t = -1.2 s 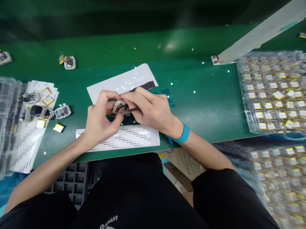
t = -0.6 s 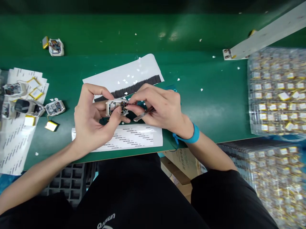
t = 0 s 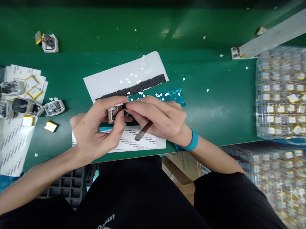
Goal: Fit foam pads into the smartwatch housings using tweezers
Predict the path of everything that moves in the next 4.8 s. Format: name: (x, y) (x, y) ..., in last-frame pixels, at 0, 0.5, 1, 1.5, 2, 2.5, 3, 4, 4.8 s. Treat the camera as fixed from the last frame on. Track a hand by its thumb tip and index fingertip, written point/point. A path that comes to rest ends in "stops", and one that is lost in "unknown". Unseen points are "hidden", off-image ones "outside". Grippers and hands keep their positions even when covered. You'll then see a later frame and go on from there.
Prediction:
metal tweezers: (144, 130) (153, 110) (145, 115) (136, 128) (141, 99) (214, 129) (188, 141) (187, 135) (177, 134)
white smartwatch housing with battery: (117, 113) (124, 114) (120, 110) (123, 113) (123, 119) (148, 141) (145, 137) (141, 130) (142, 132)
left hand: (125, 112)/(131, 100) (133, 114)/(135, 107) (128, 107)/(129, 102) (130, 114)/(125, 108) (129, 116)/(126, 114) (149, 149)/(156, 149) (146, 145)/(153, 140) (145, 137)/(154, 125) (144, 139)/(154, 124)
right hand: (134, 108)/(128, 108) (136, 102)/(131, 102) (147, 98)/(128, 96) (134, 111)/(131, 106) (124, 113)/(132, 113) (236, 112)/(188, 126) (182, 134)/(171, 137) (182, 130)/(169, 131) (173, 128)/(163, 132)

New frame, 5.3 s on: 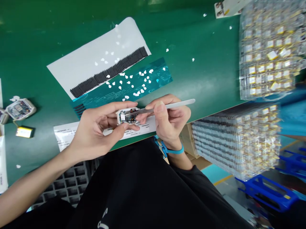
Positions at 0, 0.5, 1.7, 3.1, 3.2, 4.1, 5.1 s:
metal tweezers: (161, 109) (160, 109) (116, 102) (134, 107) (133, 110) (133, 115) (138, 86)
white smartwatch housing with battery: (128, 116) (127, 116) (79, 133) hidden hidden hidden outside
left hand: (130, 123)/(139, 107) (130, 124)/(138, 106) (85, 134)/(95, 128) (81, 77)/(68, 84) (83, 78)/(70, 85) (88, 82)/(78, 89) (36, 35)/(16, 22)
right hand: (155, 102)/(146, 110) (155, 103)/(147, 110) (110, 108)/(101, 109) (125, 105)/(107, 106) (123, 108)/(108, 105) (123, 114)/(108, 110) (128, 86)/(114, 81)

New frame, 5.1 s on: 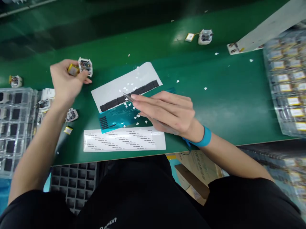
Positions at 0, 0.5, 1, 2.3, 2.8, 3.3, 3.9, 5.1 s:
metal tweezers: (145, 111) (155, 109) (164, 107) (155, 124) (146, 125) (150, 124) (146, 121) (149, 114)
white smartwatch housing with battery: (86, 67) (71, 63) stops
white smartwatch housing with battery: (205, 37) (205, 37) (194, 16) (127, 114) (124, 114) (127, 119) (125, 116) (129, 120)
left hand: (92, 75)/(86, 70) (174, 36)/(174, 41) (190, 27)/(193, 20) (127, 115)/(134, 104) (125, 115)/(131, 107) (134, 117)/(133, 116) (129, 114)/(128, 105) (132, 116)/(128, 116)
right hand: (138, 110)/(128, 106) (149, 106)/(141, 100) (156, 117)/(143, 105) (138, 112)/(132, 114) (136, 113)/(131, 111) (141, 109)/(133, 110) (141, 106)/(131, 105) (132, 114)/(131, 112)

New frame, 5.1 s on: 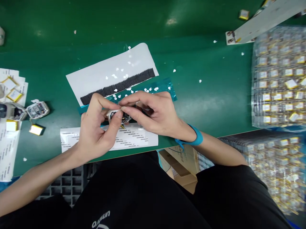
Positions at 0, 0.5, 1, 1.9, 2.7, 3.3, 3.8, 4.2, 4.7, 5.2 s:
metal tweezers: (143, 109) (140, 133) (147, 103) (202, 110) (188, 137) (174, 118) (166, 117) (163, 117) (161, 117) (196, 115)
white smartwatch housing with battery: (119, 117) (115, 118) (118, 124) (137, 144) (139, 135) (131, 124) (130, 123) (131, 123) (130, 124) (94, 160)
left hand: (122, 112)/(117, 112) (119, 111)/(117, 114) (120, 117)/(119, 119) (143, 147)/(144, 145) (140, 134)/(147, 134) (137, 135)/(146, 116) (135, 132)/(143, 112) (134, 132)/(142, 112) (132, 132)/(142, 112) (92, 163)/(105, 153)
right hand: (123, 110)/(121, 107) (133, 114)/(120, 112) (120, 115)/(122, 115) (287, 63)/(185, 99) (189, 128)/(171, 132) (164, 110)/(155, 120) (153, 114)/(145, 119) (150, 114)/(144, 120) (151, 114)/(144, 119) (160, 105)/(145, 119)

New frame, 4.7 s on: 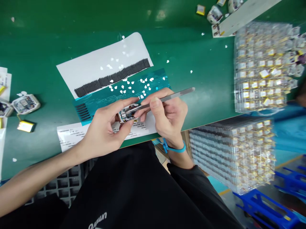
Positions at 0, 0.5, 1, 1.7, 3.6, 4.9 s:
metal tweezers: (161, 101) (197, 85) (109, 107) (119, 109) hidden (135, 105)
white smartwatch housing with battery: (129, 113) (83, 160) (63, 136) (66, 131) hidden hidden
teal film with black foam pads: (122, 92) (122, 92) (122, 92) (117, 85) stops
left hand: (132, 121)/(140, 101) (94, 151)/(108, 140) (76, 131)/(86, 128) (88, 135)/(96, 122) (88, 72)/(86, 71) (98, 73)/(90, 78)
right hand: (151, 98)/(144, 105) (163, 81)/(147, 99) (101, 113)/(91, 115) (110, 110)/(98, 113) unknown

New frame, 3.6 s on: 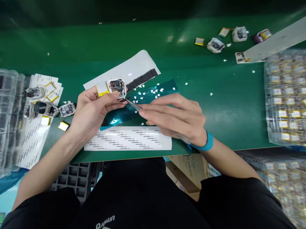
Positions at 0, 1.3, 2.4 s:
metal tweezers: hidden (155, 124) (180, 94)
white smartwatch housing with battery: (117, 88) (122, 93) (86, 43)
teal film with black foam pads: (139, 104) (139, 104) (136, 114)
white sheet with black foam strips: (127, 75) (127, 75) (134, 84)
left hand: (120, 92)/(119, 92) (128, 94)/(121, 97) (138, 105)/(145, 87)

